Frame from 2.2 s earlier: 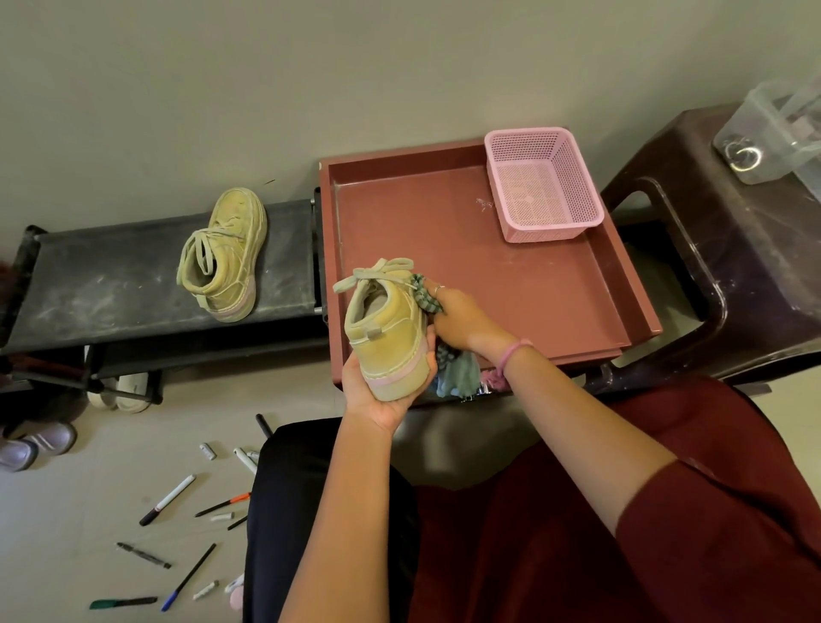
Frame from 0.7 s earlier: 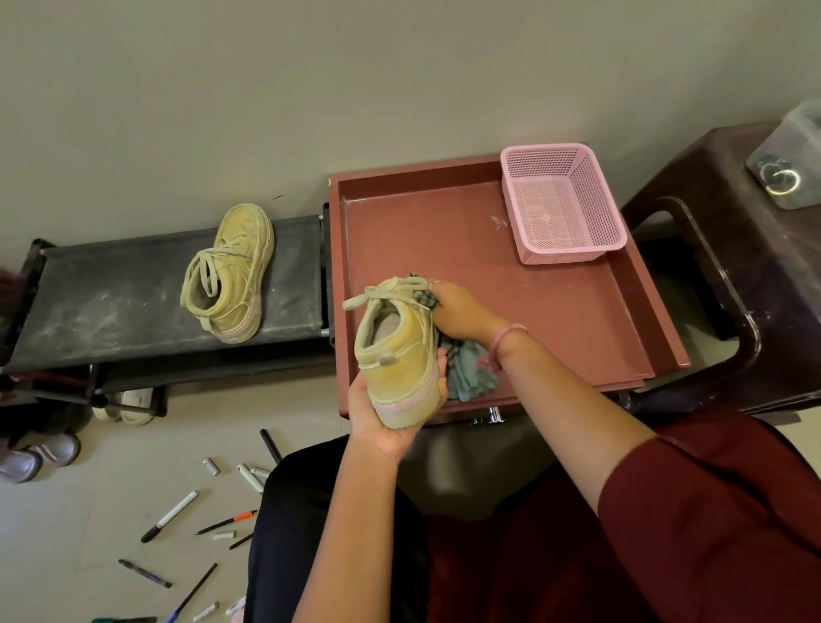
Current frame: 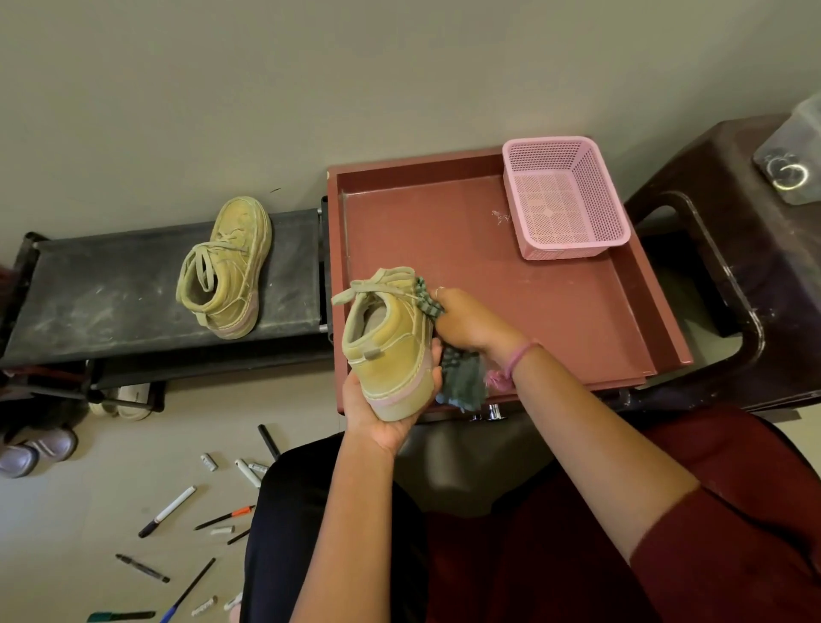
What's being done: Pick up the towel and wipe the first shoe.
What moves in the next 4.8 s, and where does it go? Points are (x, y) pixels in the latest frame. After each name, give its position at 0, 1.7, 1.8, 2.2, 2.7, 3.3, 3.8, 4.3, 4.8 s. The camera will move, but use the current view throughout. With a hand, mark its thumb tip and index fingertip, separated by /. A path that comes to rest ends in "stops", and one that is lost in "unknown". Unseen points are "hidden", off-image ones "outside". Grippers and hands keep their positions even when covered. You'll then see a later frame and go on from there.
yellow lace-up sneaker: (389, 342) (370, 330) (370, 330) (369, 330) (369, 329) (371, 331) (369, 333) (358, 328) (240, 296)
green checked towel: (452, 352) (385, 329) (390, 333) (411, 348) (396, 354) (430, 366) (437, 411) (433, 436) (433, 342)
left hand: (378, 347)/(421, 327) (360, 341)/(383, 322) unknown
right hand: (448, 323)/(428, 325) (415, 342)/(387, 279) unknown

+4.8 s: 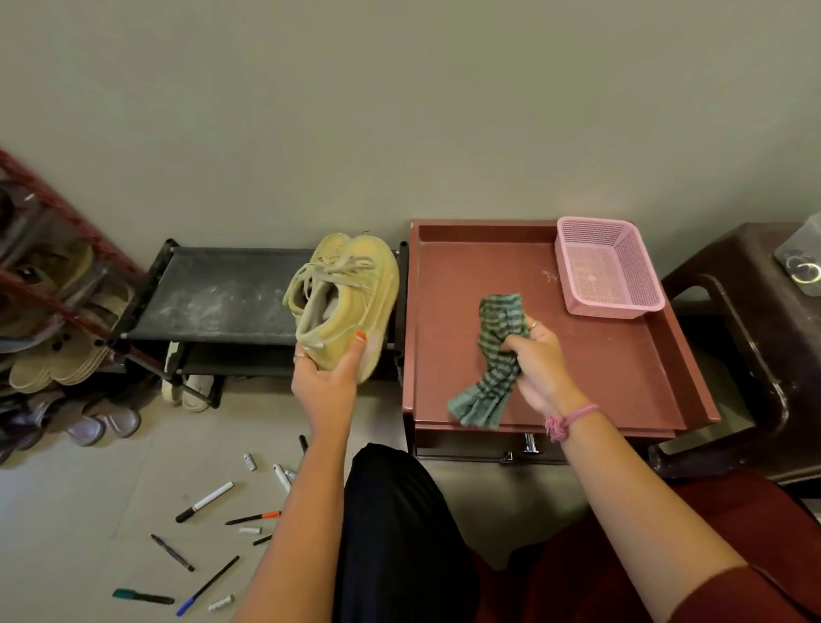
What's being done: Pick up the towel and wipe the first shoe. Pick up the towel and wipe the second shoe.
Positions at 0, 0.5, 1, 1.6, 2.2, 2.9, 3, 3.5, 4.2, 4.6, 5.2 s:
yellow lace-up sneaker: (350, 302) (368, 275) (370, 279) (372, 290) stops
yellow lace-up sneaker: (314, 270) (314, 270) (314, 270) (314, 270) (320, 285) (331, 267) (361, 280) (502, 373) (529, 350) (539, 339) (543, 343)
green checked towel: (495, 360) (494, 343) (491, 346) (495, 354) (493, 360) (528, 374) (536, 378) (586, 402) (588, 366) (598, 350) (629, 327)
left hand: (357, 332)/(324, 327) (383, 295)/(348, 288) (383, 312)/(352, 299) (310, 357)/(300, 300) (305, 351)/(299, 312) (345, 335)/(318, 259) (373, 354)/(350, 274) (504, 442)/(495, 351) (537, 398)/(526, 298) (564, 381)/(510, 294) (571, 385)/(534, 299)
right hand: (500, 349)/(492, 321) (503, 325)/(501, 311) (502, 323)/(497, 311) (505, 329)/(499, 319) (501, 334)/(494, 325) (538, 344)/(528, 335) (548, 348)/(538, 338) (591, 376)/(585, 360) (591, 346)/(587, 332) (605, 329)/(597, 313) (625, 329)/(621, 300)

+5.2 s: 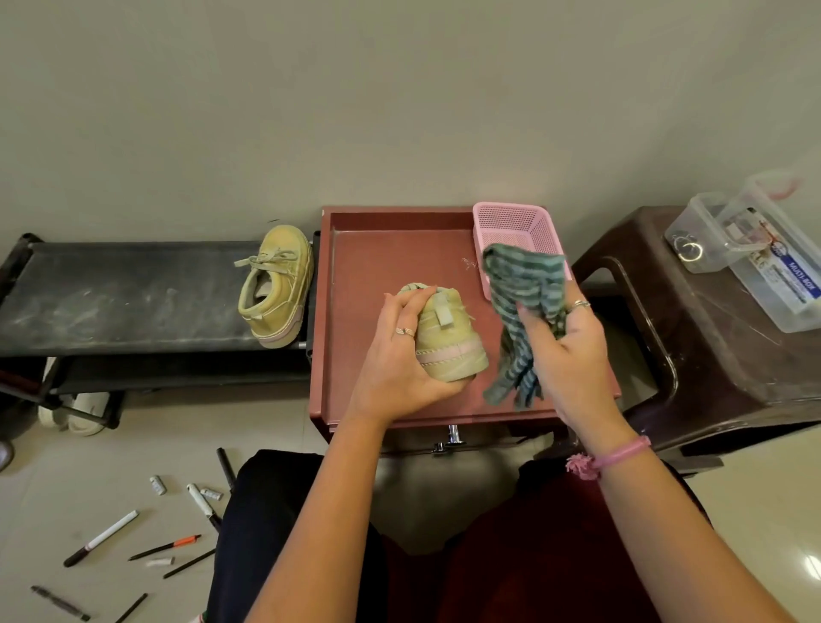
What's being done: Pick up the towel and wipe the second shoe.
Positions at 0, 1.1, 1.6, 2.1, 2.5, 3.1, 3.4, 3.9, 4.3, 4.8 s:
yellow lace-up sneaker: (445, 333) (436, 317) (450, 346) (421, 321) (413, 333) (393, 322) (373, 321) (369, 345) (383, 344) (373, 327)
green checked towel: (523, 312) (452, 367) (477, 329) (439, 377) (452, 350) (420, 353) (392, 347) (367, 324) (394, 329) (396, 376)
left hand: (473, 376)/(434, 287) (459, 359)/(434, 285) (476, 389)/(449, 306) (440, 351)/(414, 286) (444, 375)/(407, 294) (429, 362)/(390, 293) (403, 358)/(366, 292) (409, 369)/(371, 298) (418, 379)/(377, 304) (389, 355)/(355, 297)
right hand: (520, 314)/(513, 284) (476, 386)/(451, 351) (484, 324)/(456, 276) (469, 400)/(439, 360) (468, 341)/(428, 287) (446, 374)/(427, 318) (430, 377)/(398, 324) (402, 346)/(388, 287) (406, 330)/(392, 260) (410, 403)/(386, 358)

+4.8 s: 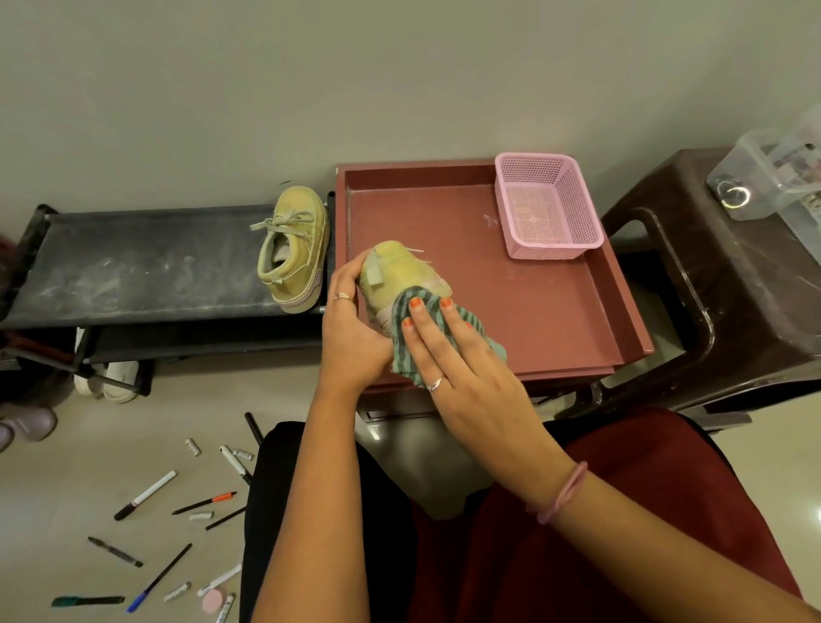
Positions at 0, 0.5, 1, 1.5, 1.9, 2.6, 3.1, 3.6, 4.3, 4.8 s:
yellow lace-up sneaker: (399, 285) (401, 284) (382, 301) (421, 299) (412, 313) (417, 314) (415, 316) (412, 317) (425, 299) (407, 311)
green checked towel: (427, 334) (407, 336) (437, 349) (406, 352) (423, 307) (403, 292) (406, 289) (425, 287) (398, 336) (419, 302)
left hand: (417, 313)/(380, 254) (413, 309)/(375, 257) (415, 352)/(364, 284) (418, 354)/(375, 288) (419, 371)/(374, 302) (427, 371)/(383, 301) (429, 371)/(386, 304) (428, 373)/(384, 305) (419, 364)/(379, 303) (417, 369)/(372, 306)
right hand: (442, 361)/(416, 315) (424, 362)/(401, 316) (448, 342)/(427, 278) (436, 374)/(403, 331) (457, 336)/(423, 274) (422, 314)/(415, 259) (429, 295)/(421, 250) (427, 300)/(426, 265) (407, 380)/(396, 313) (424, 324)/(411, 266)

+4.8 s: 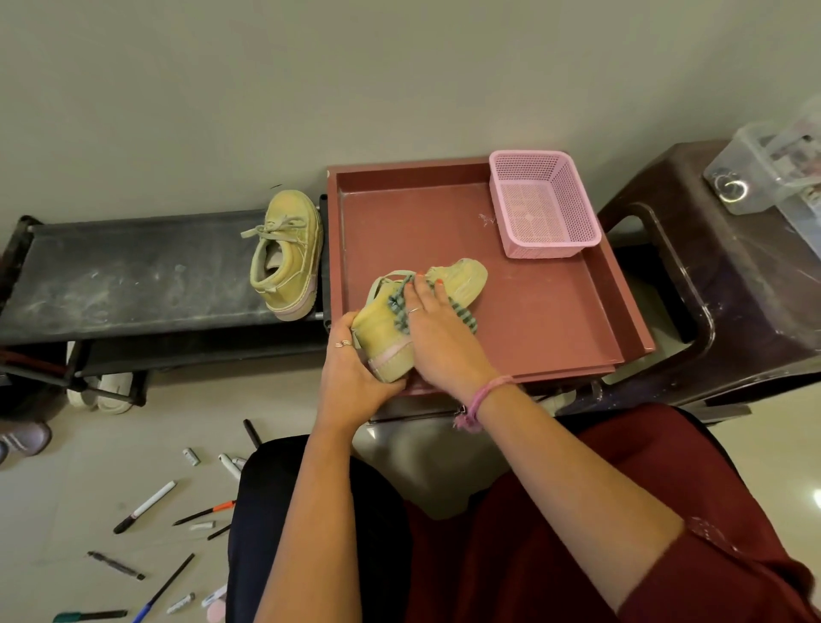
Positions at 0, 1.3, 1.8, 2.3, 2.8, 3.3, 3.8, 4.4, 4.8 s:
yellow lace-up sneaker: (405, 319) (413, 311) (410, 310) (413, 314) (411, 314) (419, 308) (425, 325) (425, 328) (434, 319)
green checked towel: (417, 310) (455, 363) (457, 308) (461, 293) (440, 325) (414, 342) (467, 293) (465, 287) (401, 310)
left hand: (417, 378)/(369, 314) (410, 374)/(367, 316) (410, 372)/(368, 313) (418, 375)/(371, 314) (412, 380)/(371, 317) (422, 384)/(376, 313) (427, 380)/(385, 315) stops
right hand: (423, 332)/(408, 273) (477, 363)/(461, 303) (472, 332)/(461, 295) (483, 330)/(459, 291) (465, 328)/(441, 284) (434, 371)/(403, 315) (478, 286)/(467, 254) (481, 288)/(467, 255) (430, 335)/(399, 286)

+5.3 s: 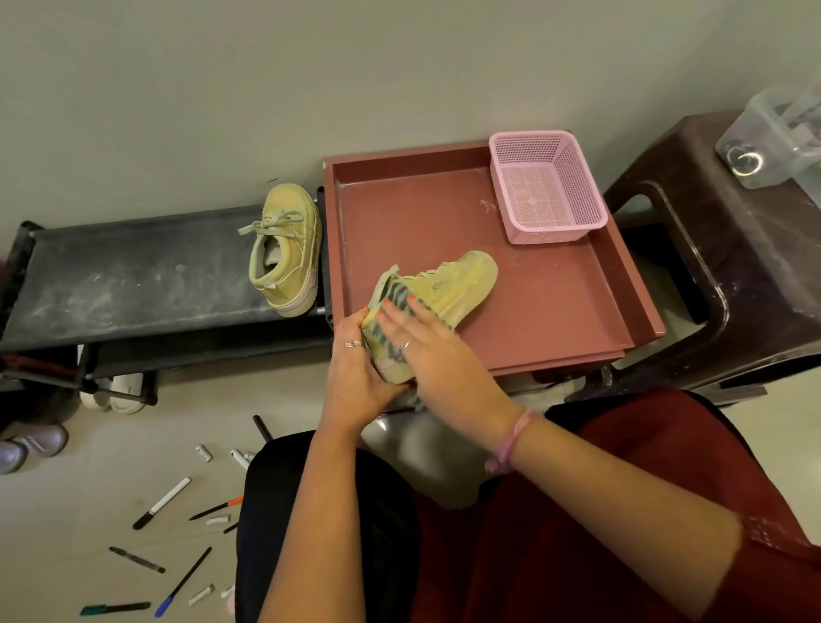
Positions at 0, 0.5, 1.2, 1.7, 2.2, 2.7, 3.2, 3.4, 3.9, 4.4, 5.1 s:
yellow lace-up sneaker: (427, 306) (413, 309) (410, 308) (413, 307) (414, 298) (415, 310) (427, 295) (421, 295) (438, 311) stops
green checked towel: (391, 316) (453, 297) (452, 296) (476, 272) (462, 335) (491, 307) (443, 324) (428, 323) (507, 309) (504, 285) (487, 310)
left hand: (419, 375)/(376, 312) (415, 375)/(372, 313) (410, 374)/(367, 321) (414, 372)/(372, 318) (412, 373)/(371, 318) (414, 375)/(367, 300) (409, 362)/(376, 286) (415, 368)/(374, 289) (407, 365)/(406, 294) (404, 365)/(415, 301) (407, 369)/(416, 300)
right hand: (420, 359)/(385, 311) (472, 344)/(441, 279) (478, 338)/(447, 290) (491, 303)/(463, 252) (436, 359)/(408, 322) (501, 288)/(470, 241) (453, 360)/(430, 315) (441, 381)/(426, 319) (482, 321)/(472, 275) (519, 300)/(504, 266) (500, 343)/(491, 280)

